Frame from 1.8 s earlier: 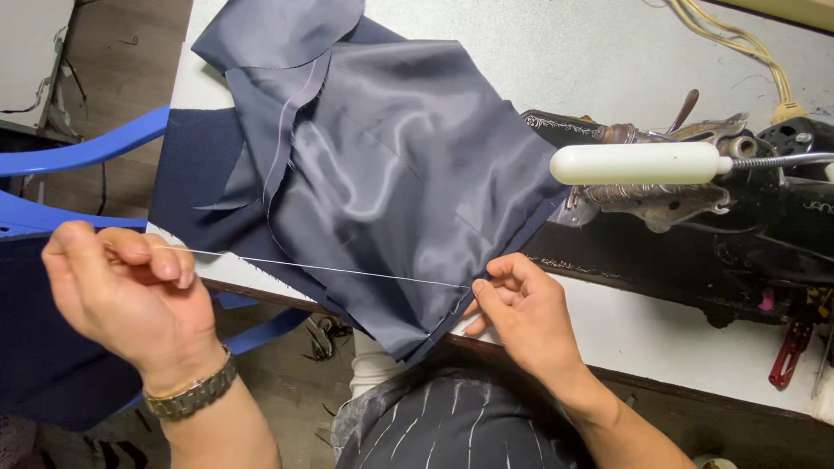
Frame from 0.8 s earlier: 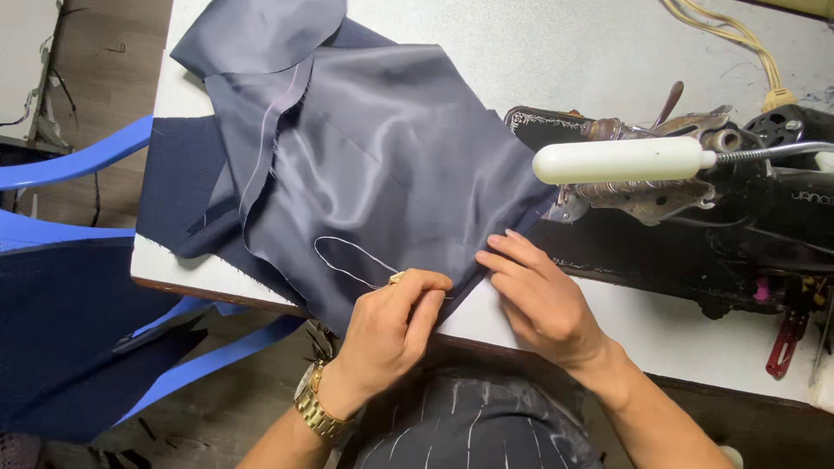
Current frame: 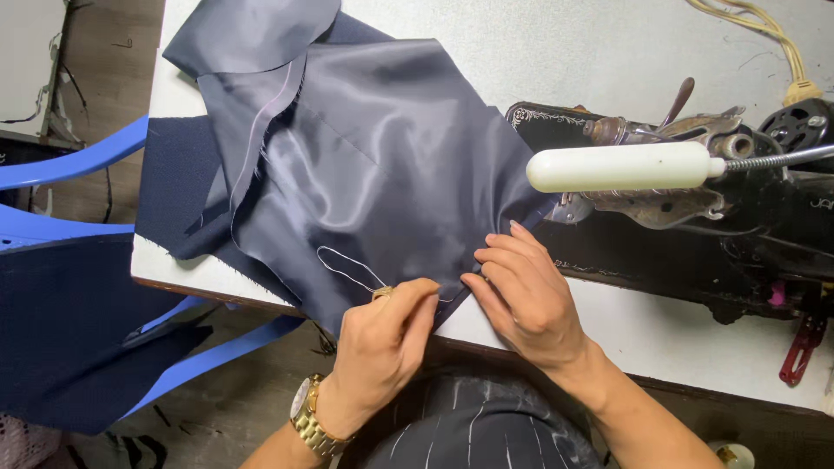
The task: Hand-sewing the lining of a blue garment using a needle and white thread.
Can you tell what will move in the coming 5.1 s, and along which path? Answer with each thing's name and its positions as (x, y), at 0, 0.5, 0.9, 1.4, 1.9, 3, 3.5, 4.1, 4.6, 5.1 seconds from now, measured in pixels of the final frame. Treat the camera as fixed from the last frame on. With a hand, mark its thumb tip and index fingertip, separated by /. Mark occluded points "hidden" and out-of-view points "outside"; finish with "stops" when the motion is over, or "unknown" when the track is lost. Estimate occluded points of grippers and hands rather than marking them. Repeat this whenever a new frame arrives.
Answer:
needle with white thread: (357, 270) (365, 279) (369, 281) (372, 281) (368, 280) (291, 270) (360, 250) (376, 251) (394, 275) (395, 273)
left hand: (434, 301)/(440, 293) (441, 308)/(432, 315) (453, 300)/(441, 307) (450, 310)/(446, 310) (449, 306)/(450, 312) (49, 232)/(68, 246) (429, 294)/(441, 297) (441, 304)/(450, 309) (449, 302)/(442, 308) (462, 298)/(451, 302)
right hand: (466, 274)/(482, 271) (468, 274)/(481, 272) (472, 279)/(481, 277) (474, 272)/(494, 276) (476, 282)/(493, 279) (470, 305)/(483, 304) (494, 300)/(485, 287) (481, 264)/(489, 257) (483, 265)/(494, 268) (486, 265)/(492, 270)

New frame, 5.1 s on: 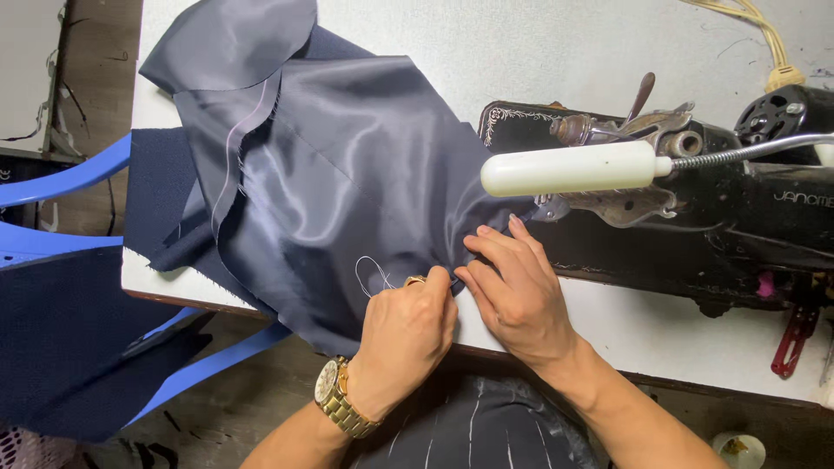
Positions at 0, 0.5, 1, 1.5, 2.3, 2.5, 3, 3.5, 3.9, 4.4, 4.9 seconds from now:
left hand: (445, 299)/(433, 303) (435, 298)/(435, 296) (430, 306)/(421, 315) (417, 310)/(406, 319) (434, 311)/(420, 324) (432, 312)/(412, 330) (430, 302)/(434, 297) (441, 304)/(429, 316) (448, 297)/(441, 302) (436, 305)/(442, 302) (439, 311)/(436, 321)
right hand: (463, 266)/(470, 271) (462, 273)/(482, 279) (463, 273)/(481, 269) (458, 282)/(479, 270) (476, 301)/(476, 300) (482, 289)/(472, 284) (466, 264)/(469, 269) (462, 266)/(467, 267) (478, 275)/(477, 276) (468, 270)/(487, 271) (466, 281)/(482, 277)

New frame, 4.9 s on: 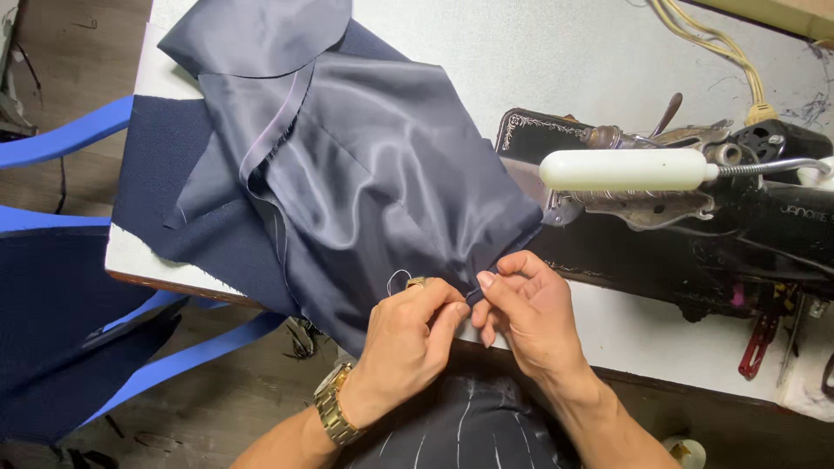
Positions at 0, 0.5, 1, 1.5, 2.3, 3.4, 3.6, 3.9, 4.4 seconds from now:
blue garment with satin lining: (354, 193) (355, 197) (357, 207) (360, 195) (358, 185) (358, 176) (357, 178) stops
needle with white thread: (399, 280) (397, 284) (457, 309) (321, 261) (417, 233) (421, 233) (421, 233) (421, 242) (414, 248)
left hand: (457, 305)/(453, 315) (458, 302)/(450, 310) (436, 260)/(439, 260) (79, 214)/(94, 232) (445, 296)/(463, 303) (468, 304)/(463, 309) (469, 304)/(463, 309) (450, 288)/(453, 276) (463, 295)/(453, 306)
right hand: (480, 278)/(495, 275) (476, 283)/(499, 275) (483, 284)/(497, 283) (492, 274)/(501, 278) (522, 271)/(512, 261) (519, 241)/(523, 237) (515, 243)/(520, 238) (491, 258)/(517, 241) (488, 257)/(517, 244)

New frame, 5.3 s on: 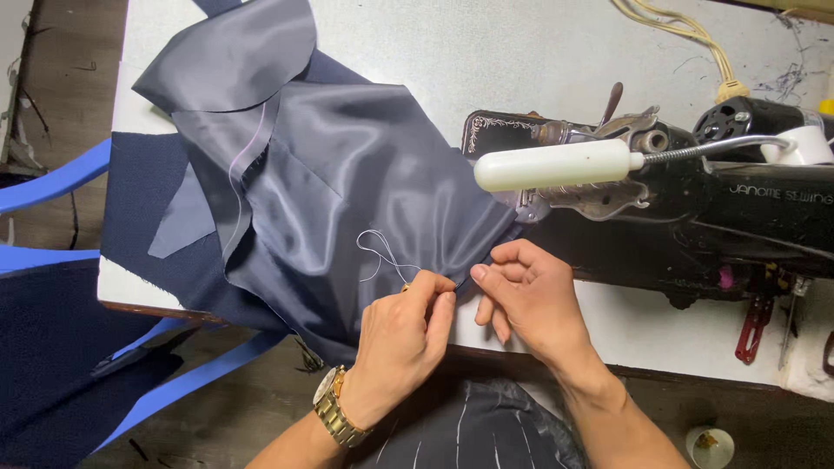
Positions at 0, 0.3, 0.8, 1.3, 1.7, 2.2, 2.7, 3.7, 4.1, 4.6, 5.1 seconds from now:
needle with white thread: (386, 257) (381, 253) (381, 251) (378, 258) (348, 262) (381, 256) (389, 247) (412, 251) (406, 255) (404, 254) (400, 250)
left hand: (444, 296)/(443, 294) (439, 307)/(431, 310) (441, 303)/(438, 306) (465, 290)/(457, 290) (174, 216)/(182, 228) (294, 248)/(299, 252) (441, 292)/(452, 303) (460, 289)/(458, 290) (458, 288)/(453, 289) (463, 287)/(453, 292) (470, 273)/(467, 275)
right hand: (473, 271)/(490, 269) (476, 269)/(490, 265) (474, 268)/(488, 263) (472, 282)/(489, 268) (482, 269)/(488, 271) (424, 360)/(437, 345) (509, 261)/(493, 245) (497, 250)/(498, 242) (492, 251)/(502, 243) (494, 250)/(504, 244) (526, 245)/(533, 246)

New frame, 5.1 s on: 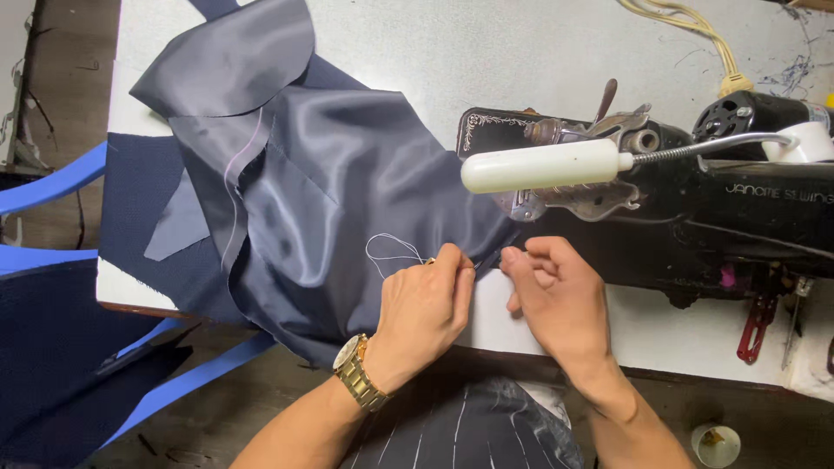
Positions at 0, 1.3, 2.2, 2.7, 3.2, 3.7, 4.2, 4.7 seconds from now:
needle with white thread: (394, 251) (384, 256) (383, 232) (417, 245) (412, 245) (409, 249) (409, 262) (361, 239)
left hand: (463, 273)/(462, 276) (468, 281)/(467, 282) (240, 221)/(234, 215) (464, 278)/(469, 282) (466, 274)/(471, 278) (463, 281)/(461, 286) (474, 285)/(474, 287) (168, 190)/(184, 204)
right hand: (520, 245)/(528, 246) (486, 279)/(503, 257) (489, 259)/(512, 231) (489, 273)/(514, 238) (495, 263)/(516, 234) (494, 262)/(508, 244) (491, 278)/(511, 256) (499, 253)/(514, 237)

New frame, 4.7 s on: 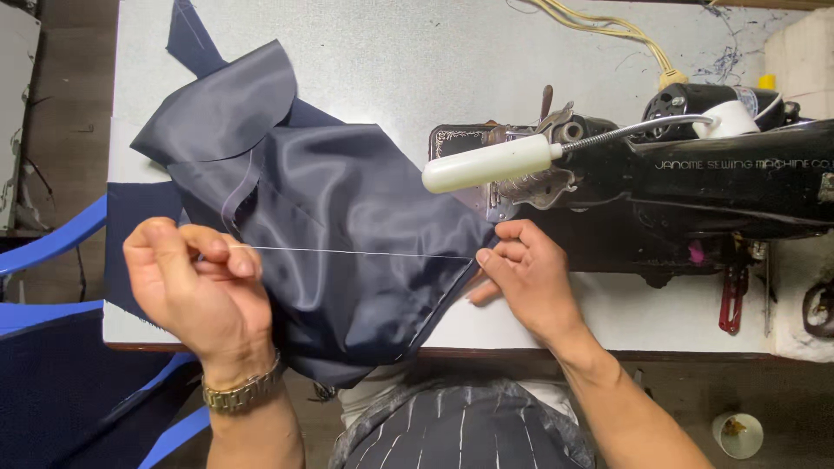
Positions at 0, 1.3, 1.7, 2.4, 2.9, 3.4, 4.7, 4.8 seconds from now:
needle with white thread: (345, 251) (390, 339) (390, 359) (395, 335) (381, 406) (345, 342) outside outside
red-handled thread snips: (731, 302) (551, 309) (494, 281) (635, 273) (635, 273) (635, 273) hidden hidden
left hand: (165, 222)/(179, 233) (254, 419)/(267, 402) outside/(273, 450) (320, 423)/(330, 403) (320, 448)/(334, 442) (146, 286)/(154, 285) outside outside
right hand: (479, 254)/(492, 238) (555, 319)/(564, 300) (487, 294)/(504, 275) (531, 330)/(541, 329) (421, 424)/(406, 355) (472, 393)/(474, 363) outside/(452, 467) outside/(435, 460)

